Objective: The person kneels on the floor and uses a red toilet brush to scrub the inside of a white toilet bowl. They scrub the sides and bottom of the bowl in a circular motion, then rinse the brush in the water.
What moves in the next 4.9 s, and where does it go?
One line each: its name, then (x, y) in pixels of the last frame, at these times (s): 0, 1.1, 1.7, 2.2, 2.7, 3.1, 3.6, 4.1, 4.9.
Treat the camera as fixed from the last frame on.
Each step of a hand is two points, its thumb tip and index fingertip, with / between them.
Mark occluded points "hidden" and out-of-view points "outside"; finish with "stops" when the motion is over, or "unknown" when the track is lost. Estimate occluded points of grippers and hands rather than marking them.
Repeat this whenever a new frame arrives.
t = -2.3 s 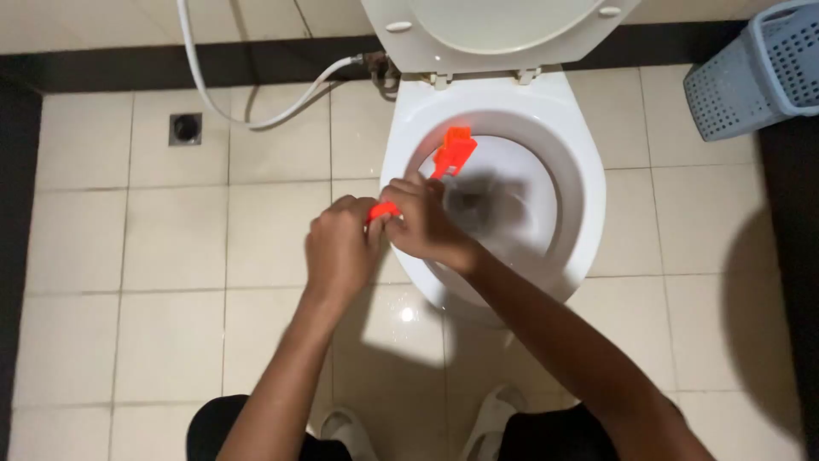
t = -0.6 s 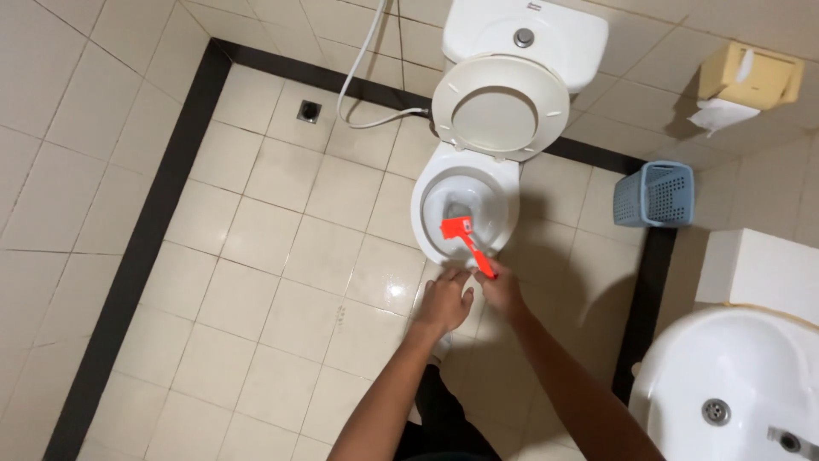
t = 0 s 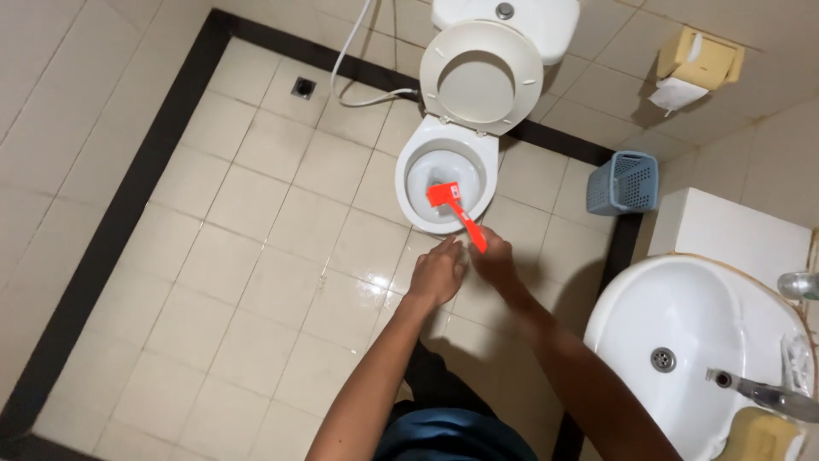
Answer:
red toilet brush: (458, 210) (439, 221) (428, 225) (412, 212) (402, 236) (409, 258) (423, 285) (418, 288) (420, 271)
left hand: (457, 266)/(459, 243) (454, 260)/(453, 242) (452, 252)/(450, 237) (437, 241)/(435, 231) (435, 264)/(432, 253) (442, 284)/(438, 278) (451, 310)/(450, 301) (454, 325)/(451, 312) (446, 302)/(438, 299)
right hand: (472, 243)/(476, 228) (458, 247)/(455, 229) (451, 250)/(451, 233) (427, 245)/(432, 224) (426, 271)/(424, 271) (424, 296)/(431, 291) (439, 317)/(439, 312) (434, 333)/(438, 323) (427, 307)/(431, 306)

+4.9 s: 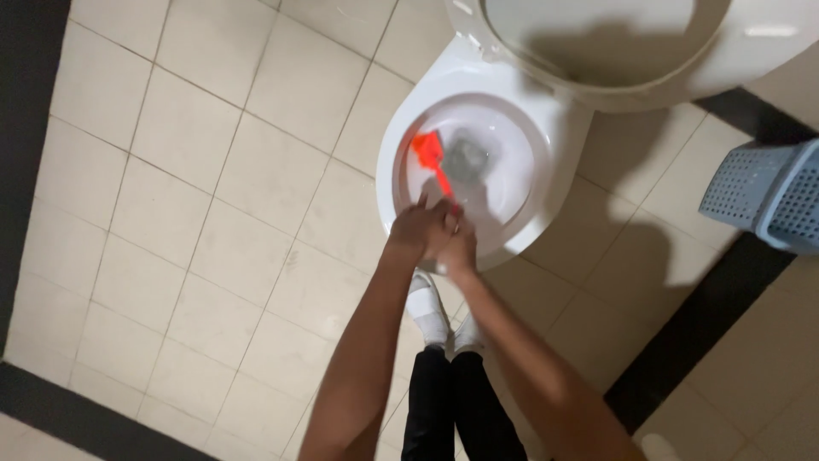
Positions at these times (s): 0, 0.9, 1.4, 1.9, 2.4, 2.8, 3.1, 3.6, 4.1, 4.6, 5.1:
red toilet brush: (440, 177) (439, 178) (436, 187) (437, 186) (437, 178) (426, 202) (440, 160) (429, 190) (423, 195) (434, 174) (432, 179)
left hand: (456, 218)/(450, 209) (462, 221)/(465, 206) (462, 233)/(462, 214) (459, 230)/(458, 212) (458, 227)/(459, 212) (453, 256)/(453, 230) (461, 206)/(463, 189) (449, 241)/(450, 219) (449, 247)/(448, 225) (455, 222)/(456, 202) (449, 224)/(450, 204)
right hand: (436, 215)/(440, 214) (443, 224)/(448, 217) (440, 234)/(444, 221) (444, 233)/(440, 229) (447, 221)/(440, 223) (435, 257)/(440, 238) (442, 211)/(444, 206) (429, 245)/(437, 229) (428, 252)/(434, 237) (435, 229)/(437, 218) (430, 228)/(435, 219)

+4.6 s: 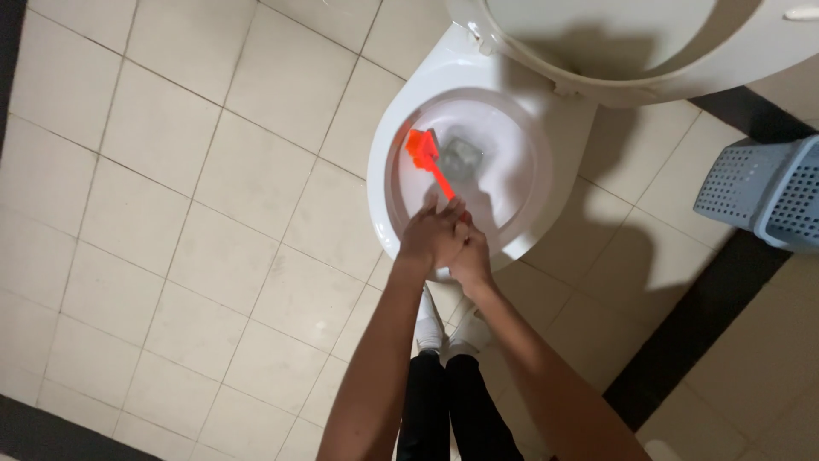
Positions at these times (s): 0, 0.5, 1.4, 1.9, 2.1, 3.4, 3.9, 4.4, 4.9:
red toilet brush: (439, 177) (437, 181) (435, 185) (434, 205) (437, 201) (423, 227) (437, 203) stops
left hand: (461, 226)/(461, 206) (455, 228)/(456, 207) (459, 227)/(462, 212) (455, 244)/(457, 227) (455, 235)/(459, 221) (443, 236)/(449, 218) (448, 212)/(458, 198) (441, 198)/(455, 193) (441, 201)/(450, 194)
right hand: (441, 234)/(442, 222) (436, 232)/(440, 224) (442, 230)/(444, 228) (436, 251)/(442, 241) (437, 239)/(441, 234) (445, 240)/(442, 233) (455, 218)/(451, 207) (451, 215)/(453, 200) (442, 229)/(443, 213)

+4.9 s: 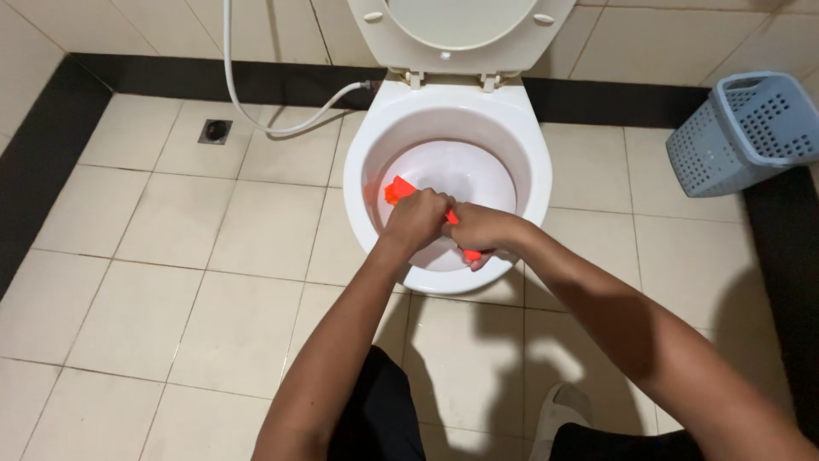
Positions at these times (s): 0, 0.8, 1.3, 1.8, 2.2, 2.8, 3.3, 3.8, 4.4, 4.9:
red toilet brush: (434, 211) (427, 200) (413, 206) (402, 202) (383, 209) (372, 203) (378, 192) (406, 178) (388, 185) (407, 176)
left hand: (440, 222)/(447, 212) (434, 209)/(443, 195) (426, 219)/(431, 175) (396, 212)/(394, 193) (370, 221)/(365, 201) (343, 234)/(334, 212) (346, 214)/(342, 198) (369, 200)/(365, 186) (352, 214)/(349, 199) (370, 196)/(363, 183)
right hand: (448, 227)/(445, 225) (450, 229)/(443, 218) (433, 218)/(423, 205) (406, 212)/(399, 192) (398, 207)/(396, 203) (379, 211)/(379, 201) (383, 190)/(382, 187) (413, 180)/(408, 172) (392, 193)/(390, 186) (414, 179)/(413, 173)

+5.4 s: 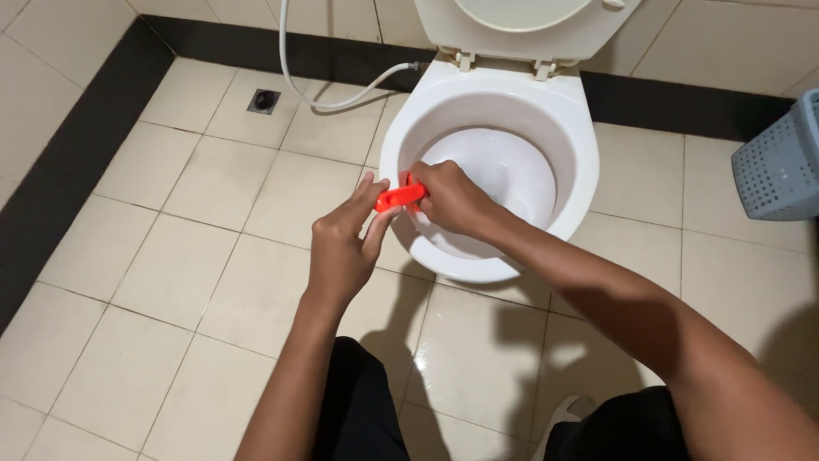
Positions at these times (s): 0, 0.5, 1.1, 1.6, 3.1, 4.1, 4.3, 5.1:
red toilet brush: (415, 192) (416, 196) (409, 195) (428, 199) (467, 209) (476, 227) (476, 226) (529, 238)
left hand: (393, 211)/(385, 184) (396, 205)/(389, 184) (387, 201)/(381, 186) (405, 212)/(397, 199) (491, 259)/(475, 231) (503, 232)/(510, 213) (503, 232)/(511, 214) (544, 242)/(549, 234)
right hand: (422, 197)/(413, 188) (426, 196)/(421, 188) (418, 196)/(412, 187) (436, 202)/(436, 196) (477, 212)/(473, 214) (517, 230)/(524, 252) (517, 229)/(519, 249) (562, 236)/(569, 243)

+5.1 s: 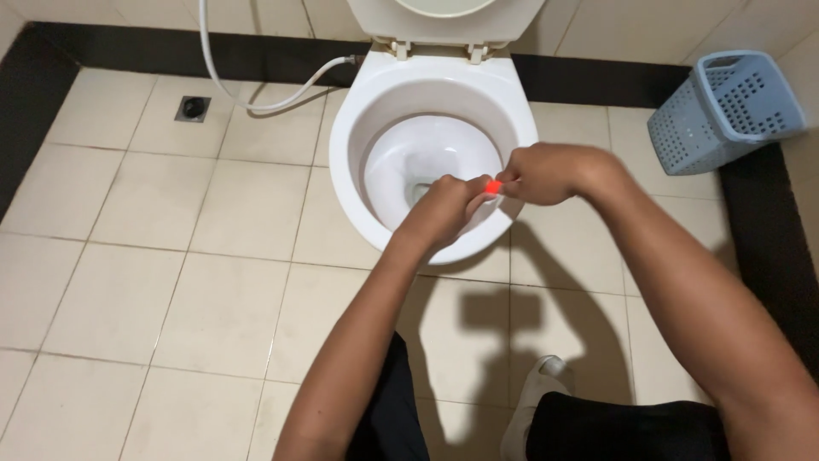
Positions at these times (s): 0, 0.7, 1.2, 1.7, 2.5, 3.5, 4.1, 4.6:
red toilet brush: (473, 196) (471, 189) (468, 196) (465, 181) (470, 180) (447, 161) (473, 161) (459, 184)
left hand: (487, 196)/(490, 189) (481, 187)/(485, 183) (476, 205)/(471, 197) (465, 193)/(468, 190) (468, 203)/(483, 181) (450, 179)/(453, 151) (476, 181)/(486, 167) (460, 185)/(463, 183)
right hand: (503, 188)/(510, 195) (495, 184)/(508, 191) (484, 193)/(470, 190) (483, 193)/(480, 188) (484, 205)/(482, 203) (471, 175)/(468, 172) (495, 185)/(483, 180) (480, 184)/(475, 183)

